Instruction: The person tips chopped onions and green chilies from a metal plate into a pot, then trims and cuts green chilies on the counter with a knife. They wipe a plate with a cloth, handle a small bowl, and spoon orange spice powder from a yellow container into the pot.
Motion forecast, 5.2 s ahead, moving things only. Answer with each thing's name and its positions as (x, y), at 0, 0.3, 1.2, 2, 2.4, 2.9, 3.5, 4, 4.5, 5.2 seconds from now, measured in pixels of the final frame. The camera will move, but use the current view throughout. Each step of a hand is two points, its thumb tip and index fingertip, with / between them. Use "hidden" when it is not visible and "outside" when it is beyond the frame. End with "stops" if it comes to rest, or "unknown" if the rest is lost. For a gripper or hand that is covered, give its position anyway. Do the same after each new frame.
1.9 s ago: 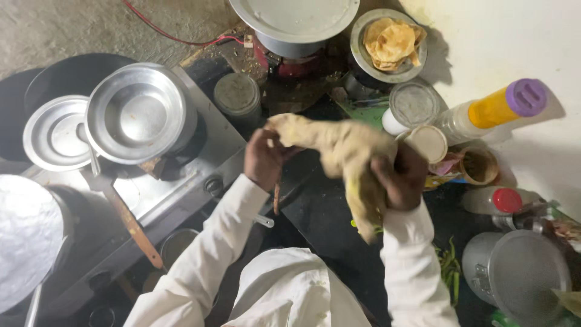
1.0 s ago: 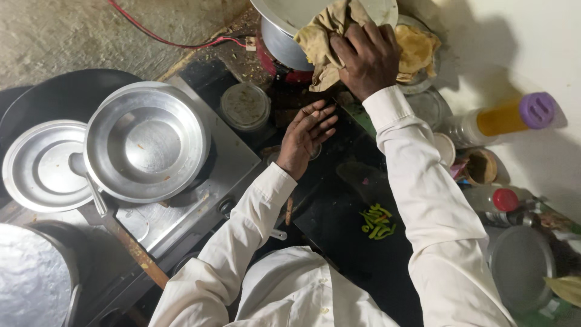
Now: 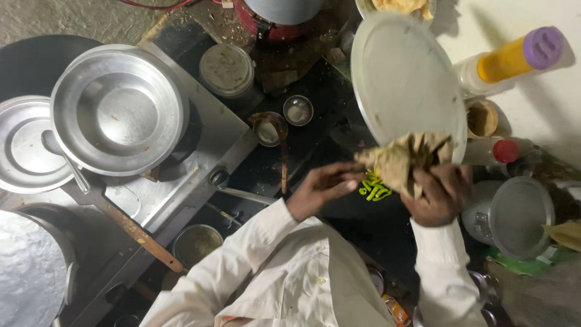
beige cloth: (404, 162) (408, 196) (444, 140) (411, 181) (469, 221) (463, 223) (427, 110) (410, 72) (421, 85) (450, 96)
large round metal plate lid: (407, 91) (395, 125) (410, 98) (369, 141) (432, 165) (415, 163) (383, 89) (366, 62) (376, 65) (375, 66)
left hand: (352, 185)/(359, 164) (295, 208)/(298, 195) (197, 269)/(189, 264) (199, 271)/(183, 268) (187, 275)/(173, 276) (185, 274)/(167, 278) (194, 267)/(180, 267) (189, 265)/(174, 262) (186, 265)/(175, 262) (188, 265)/(178, 259)
right hand: (402, 172)/(414, 173) (420, 204)/(439, 199) (452, 141)/(471, 127) (427, 181)/(424, 168) (485, 226)/(498, 222) (466, 222)/(478, 212) (433, 105)/(451, 93) (419, 58)/(432, 45) (430, 74)/(442, 67) (477, 82)/(475, 75)

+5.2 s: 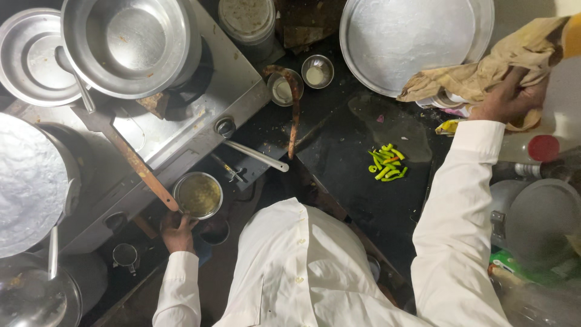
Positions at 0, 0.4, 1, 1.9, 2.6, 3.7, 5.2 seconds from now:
beige cloth: (490, 73) (483, 84) (366, 112) (337, 118) stops
small steel bowl of soaked peas: (198, 195) (199, 196) (202, 195) (201, 193) (227, 188) (295, 46) (296, 5)
left hand: (188, 211)/(180, 205) (188, 211)/(179, 200) (191, 208)/(180, 198) (203, 213)/(185, 205) (229, 206)/(207, 183) (281, 66)/(269, 28) (282, 33)/outside
right hand: (527, 59)/(527, 50) (519, 96)/(511, 86) (378, 115)/(383, 96) (245, 175)/(236, 167) (243, 191)/(221, 178) (287, 51)/(283, 36) outside/(294, 7)

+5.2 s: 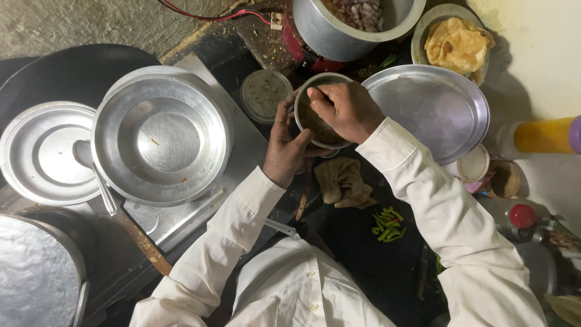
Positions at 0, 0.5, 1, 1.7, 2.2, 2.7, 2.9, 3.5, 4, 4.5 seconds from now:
small steel bowl of soaked peas: (327, 111) (331, 99) (326, 101) (344, 104) (345, 112) (349, 119) (347, 113) (337, 109) (330, 108) (339, 119)
left hand: (310, 131)/(299, 91) (310, 121)/(297, 78) (306, 121)/(293, 78) (322, 118)/(321, 80) (322, 126)/(321, 89) (327, 131)/(326, 93) (326, 126)/(325, 86) (314, 123)/(311, 81) (305, 123)/(301, 81) (315, 133)/(317, 94)
right hand: (309, 97)/(322, 107) outside/(379, 11) outside (333, 125)/(329, 111) (330, 131)/(328, 122) (328, 107)/(344, 121) (336, 97)/(351, 118) unknown

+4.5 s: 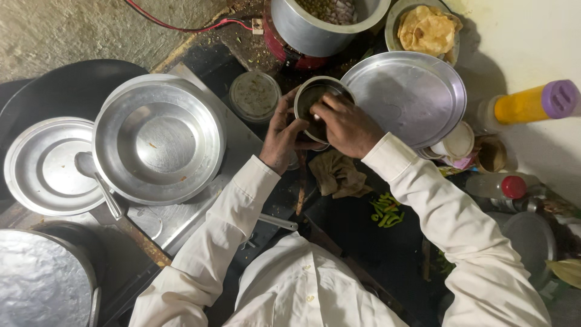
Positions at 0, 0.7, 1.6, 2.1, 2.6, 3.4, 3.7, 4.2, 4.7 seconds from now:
small steel bowl of soaked peas: (324, 109) (325, 118) (329, 113) (323, 102) (316, 104) (331, 122) (332, 124) (328, 123) (333, 115)
left hand: (304, 124)/(301, 87) (303, 129)/(303, 99) (307, 124)/(305, 90) (301, 116)/(296, 80) (294, 119)/(287, 83) (312, 133)/(311, 100) (309, 134)/(309, 103) (308, 131)/(307, 105) (312, 123)/(310, 93)
right hand: (327, 122)/(315, 109) (312, 135)/(317, 135) (317, 85)/(330, 112) outside/(386, 7) (339, 48)/(338, 52) (333, 142)/(329, 134) (317, 150)/(319, 141) (312, 134)/(325, 147) (328, 81)/(333, 108)

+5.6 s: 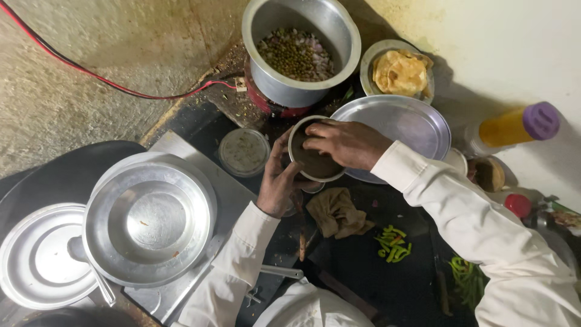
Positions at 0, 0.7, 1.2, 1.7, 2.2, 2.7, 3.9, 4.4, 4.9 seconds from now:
small steel bowl of soaked peas: (320, 149) (326, 156) (330, 155) (326, 158) (325, 155) (331, 161) (331, 167) (329, 163) (322, 156)
left hand: (300, 163)/(295, 130) (308, 170)/(304, 134) (308, 168)/(305, 138) (307, 172)/(304, 137) (305, 169)/(300, 132) (312, 174)/(307, 138) (311, 176)/(309, 144) (309, 175)/(307, 140) (304, 169)/(299, 134)
right hand: (322, 152)/(308, 144) (335, 177)/(332, 177) (313, 183)/(319, 178) (326, 135)/(345, 159) (318, 45)/(323, 43) (339, 165)/(322, 159) (344, 206)/(332, 193) (343, 186)/(333, 182) unknown

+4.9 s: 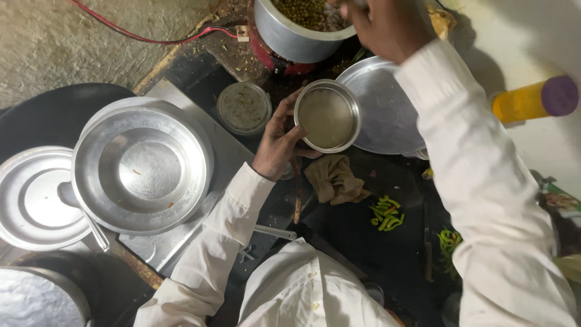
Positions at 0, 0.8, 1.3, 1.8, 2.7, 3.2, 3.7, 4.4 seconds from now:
small steel bowl of soaked peas: (327, 116) (340, 129) (343, 132) (344, 131) (338, 131) (330, 132) (310, 180) (245, 295)
left hand: (307, 128)/(303, 90) (319, 135)/(318, 99) (319, 139)/(319, 102) (319, 140)/(321, 102) (313, 141)/(314, 102) (310, 141)/(308, 101) (291, 185)/(283, 151) (247, 299)/(227, 282)

